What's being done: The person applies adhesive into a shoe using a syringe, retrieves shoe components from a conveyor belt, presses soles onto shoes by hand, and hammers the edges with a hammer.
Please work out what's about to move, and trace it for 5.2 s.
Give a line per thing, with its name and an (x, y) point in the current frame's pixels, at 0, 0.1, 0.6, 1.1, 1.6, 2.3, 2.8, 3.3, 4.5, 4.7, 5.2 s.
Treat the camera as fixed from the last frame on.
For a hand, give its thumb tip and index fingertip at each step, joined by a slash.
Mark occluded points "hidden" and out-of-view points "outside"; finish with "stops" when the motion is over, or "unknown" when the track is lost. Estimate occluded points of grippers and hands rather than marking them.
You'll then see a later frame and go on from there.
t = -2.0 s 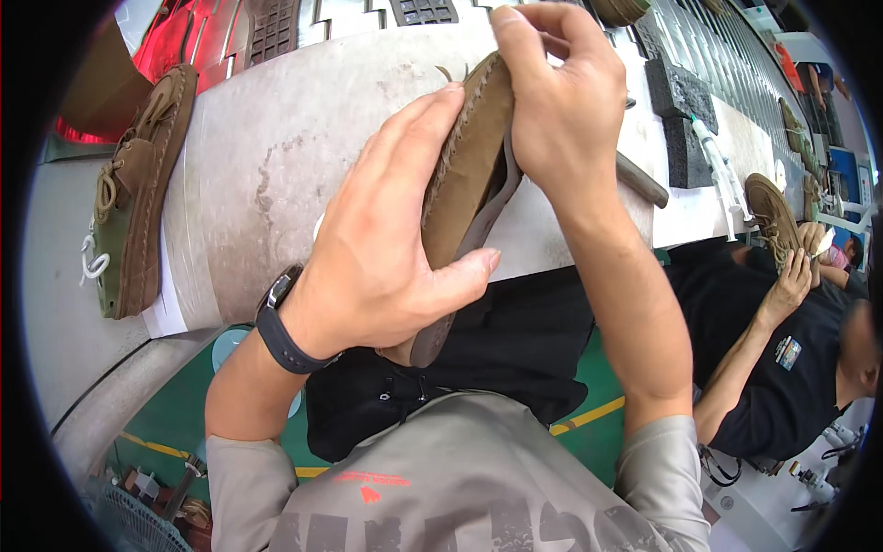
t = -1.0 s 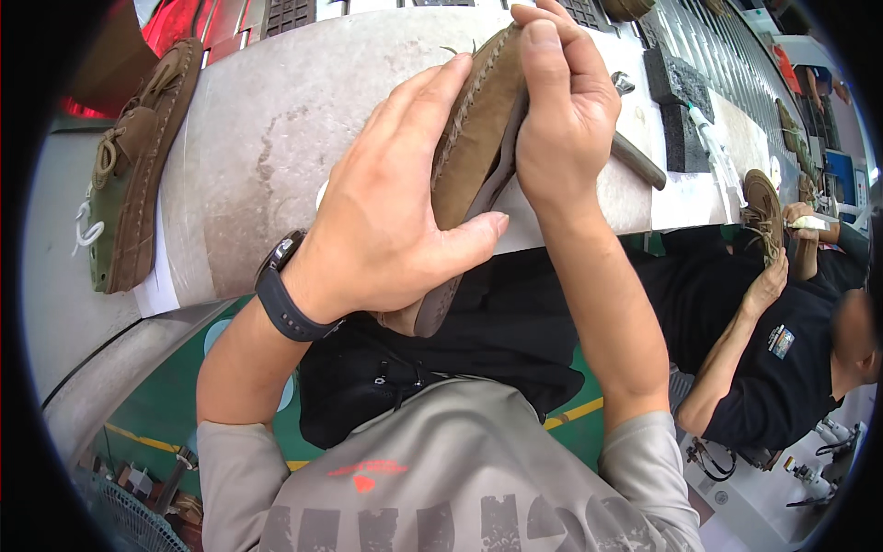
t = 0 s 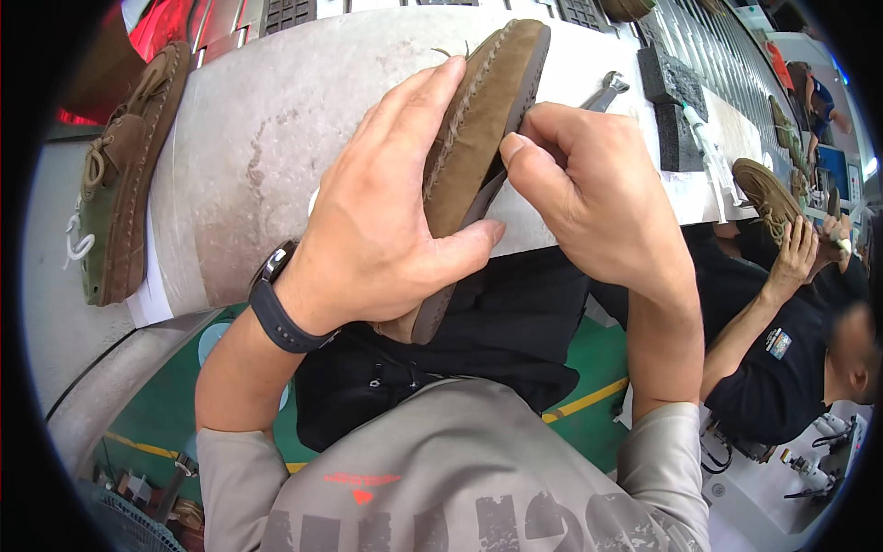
brown and green moccasin shoe: (469, 168) (466, 170) (467, 176) (460, 179) (460, 184) (455, 171) (379, 166) (458, 229) (458, 233) (452, 232) (486, 245)
left hand: (469, 212)/(464, 54) (465, 213)/(459, 55) (471, 212)/(459, 55) (475, 215)/(462, 56) (492, 203)/(456, 56) (475, 259)/(434, 111) (251, 206)/(226, 111) (430, 38)/(436, 83) (445, 41)/(420, 66) (446, 38)/(418, 68) (476, 290)/(545, 212)
right hand: (503, 142)/(546, 171) (499, 138)/(539, 167) (595, 48)/(490, 21) (515, 40)/(486, 36) (468, 30)/(484, 52) outside/(479, 22) (458, 64)/(492, 109) outside/(380, 22) (497, 321)/(537, 203) (497, 311)/(519, 182) (493, 349)/(557, 261)

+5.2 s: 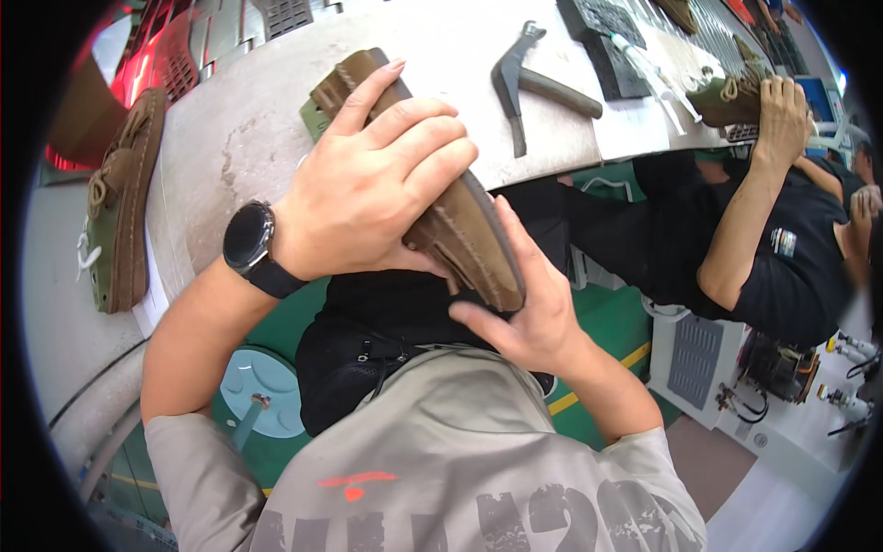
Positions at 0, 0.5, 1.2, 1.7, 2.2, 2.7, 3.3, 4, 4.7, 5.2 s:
brown and green moccasin shoe: (428, 193) (388, 80) (380, 302) (412, 292) (412, 323) (420, 302) outside outside stops
brown and green moccasin shoe: (124, 204) (124, 204) (124, 204) (124, 204) (124, 204) (124, 204) (124, 204) (253, 158) (295, 116) (338, 172)
cobbler's hammer: (524, 83) (524, 83) (524, 83) (524, 83) (524, 83) (524, 83) (524, 83) (524, 83) (515, 86) (757, 275)
left hand: (432, 242)/(466, 146) (450, 226)/(396, 53) (380, 335)/(361, 193) (380, 265)/(397, 253) (406, 323)/(392, 263) (403, 313)/(395, 231) (317, 243)/(276, 188) (188, 222)/(166, 205) (427, 122)/outside (464, 224)/(492, 44)
right hand: (463, 299)/(499, 194) (435, 311)/(542, 155) (437, 340)/(488, 238) (507, 336)/(476, 253) (515, 311)/(486, 255) (489, 351)/(501, 246) outside (294, 45)/(300, 43) (540, 95)/(514, 47) (759, 370)/(732, 204)

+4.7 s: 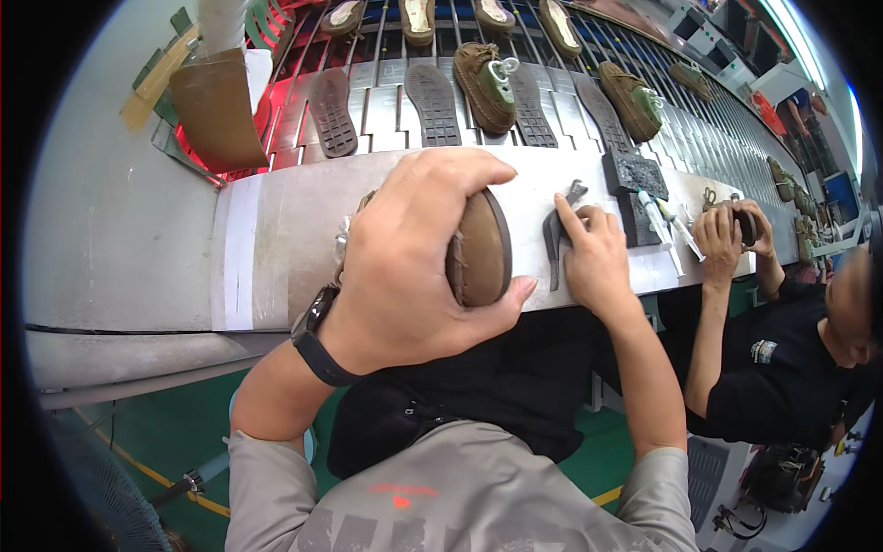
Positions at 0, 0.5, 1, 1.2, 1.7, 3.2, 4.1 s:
brown and green moccasin shoe: (435, 246) (449, 281) (436, 294) (445, 309) (434, 316) (324, 210) (403, 85)
cobbler's hammer: (560, 232) (640, 356) (615, 403) (605, 383) (588, 382) (539, 234) (561, 238)
dark brown rubber sole: (602, 113) (602, 113) (602, 113) (602, 113) (602, 113) (602, 113) (615, 124)
left hand: (501, 269)/(506, 164) (508, 327)/(538, 244) (505, 354)/(522, 308) (493, 356)/(492, 262) (466, 362)/(491, 296) (283, 248)/(257, 191) (423, 213)/(425, 154)
right hand: (578, 239)/(565, 199) (649, 407)/(642, 325) (569, 439)/(564, 382) (602, 414)/(594, 350) (554, 425)/(554, 357) (556, 245)/(547, 209) (606, 129)/(633, 125)

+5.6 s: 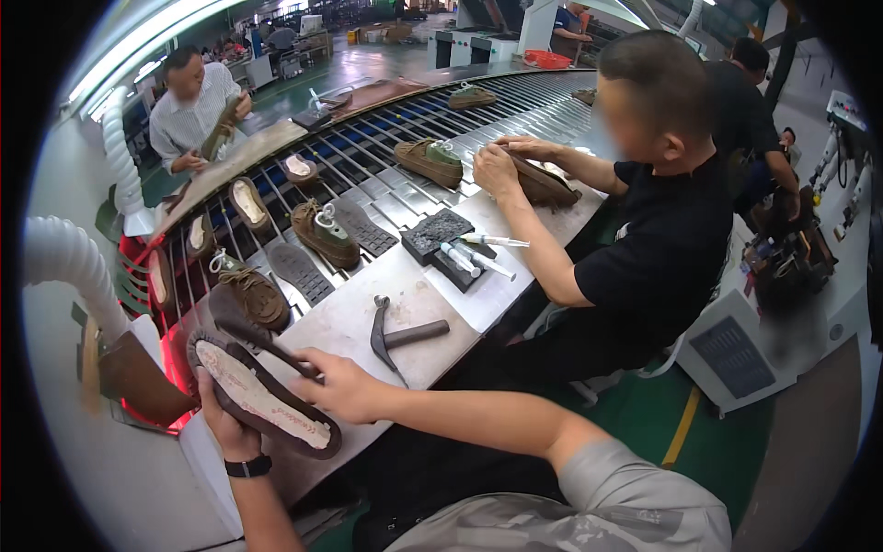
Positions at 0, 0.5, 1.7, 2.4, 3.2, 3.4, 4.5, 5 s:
dark brown rubber sole: (269, 351) (378, 352) (329, 430) (317, 430) (323, 438) (322, 440) (319, 382) (320, 371)
brown and green moccasin upper on a last: (262, 395) (232, 399) (359, 338) (369, 333) (388, 342) (390, 345) (377, 343) (368, 333)
left hand: (197, 368)/(217, 348) (172, 389)/(189, 353) (368, 449)/(311, 346) (363, 452)/(307, 357) (312, 420)/(312, 368) (308, 422)/(310, 376) (257, 333)/(274, 300) (230, 324)/(269, 293)
right hand: (289, 379)/(289, 364) (363, 356)/(359, 334) (373, 437)/(360, 434) (359, 436)/(350, 434) (358, 442)/(345, 436) (359, 442)/(349, 438) (347, 351)/(321, 348) (342, 352)/(316, 348)

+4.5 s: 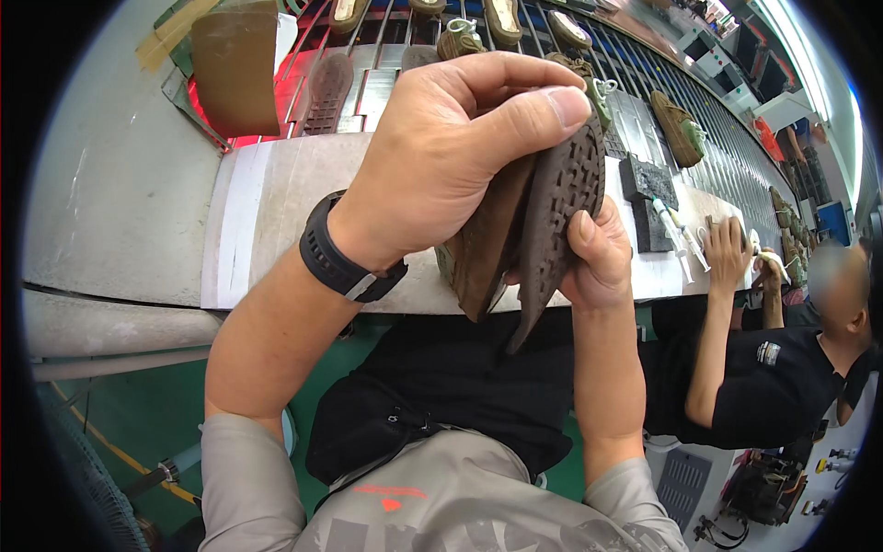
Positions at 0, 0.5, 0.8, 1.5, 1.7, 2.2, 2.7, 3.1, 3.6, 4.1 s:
dark brown rubber sole: (559, 214) (555, 201) (553, 209) (557, 208) (561, 208) (500, 282) (379, 329) (347, 311) (337, 319) (347, 331)
brown and green moccasin upper on a last: (490, 214) (487, 202) (485, 226) (486, 219) (488, 219) (459, 201) (388, 266) (361, 252) (359, 257) (382, 266)
left hand: (560, 85)/(573, 81) (507, 43)/(567, 70) (539, 66)/(572, 75) (578, 90)/(564, 72) (590, 114)/(587, 72) (472, 245)/(497, 131) (308, 348)/(375, 218) (256, 240)/(303, 223) (294, 263)/(281, 242) (321, 309)/(286, 278)
right hand: (580, 209)/(532, 176) (581, 205)/(539, 172) (581, 202)/(543, 161) (583, 180)/(543, 150) (588, 177)/(547, 148) (554, 290)/(507, 256) (412, 348)/(425, 336) (388, 333)/(418, 311) (368, 323)/(400, 311) (379, 323)/(405, 310)

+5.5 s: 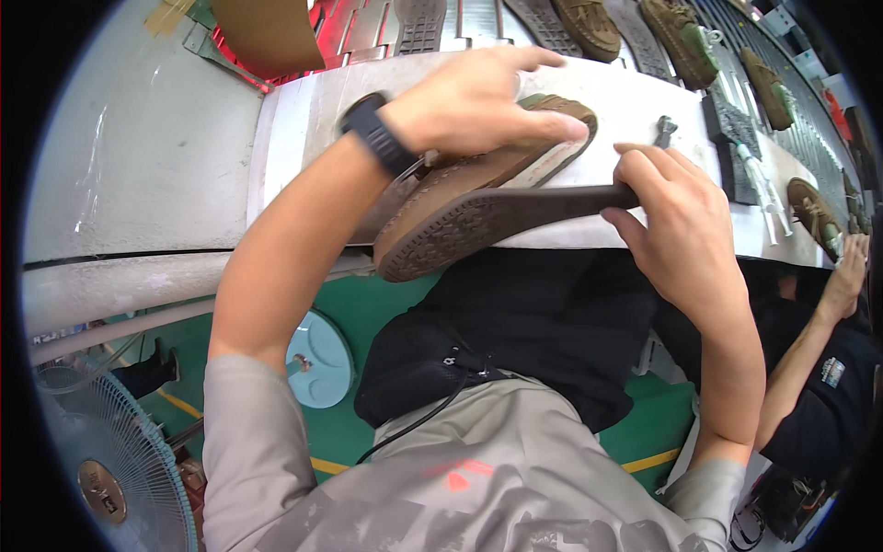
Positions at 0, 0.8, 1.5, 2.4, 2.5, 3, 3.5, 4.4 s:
dark brown rubber sole: (504, 218) (589, 98) (598, 110) (465, 236) (427, 254) (341, 319) (475, 233) (498, 226)
brown and green moccasin upper on a last: (476, 172) (521, 40) (555, 46) (412, 183) (397, 191) (332, 251) (469, 186) (480, 188)
left hand: (554, 125)/(543, 67) (564, 192)/outside (587, 241)/outside (455, 278)/(433, 123) (430, 273)/(394, 151) (292, 341)/(272, 286) (437, 248)/(434, 201) (465, 240)/(464, 200)
right hand: (620, 206)/(624, 173) (514, 173)/(638, 96) (530, 180)/(586, 109) (506, 236)/(561, 163) (475, 245)/(515, 188) (404, 310)/(390, 249) (518, 218)/(517, 181) (506, 232)/(519, 199)

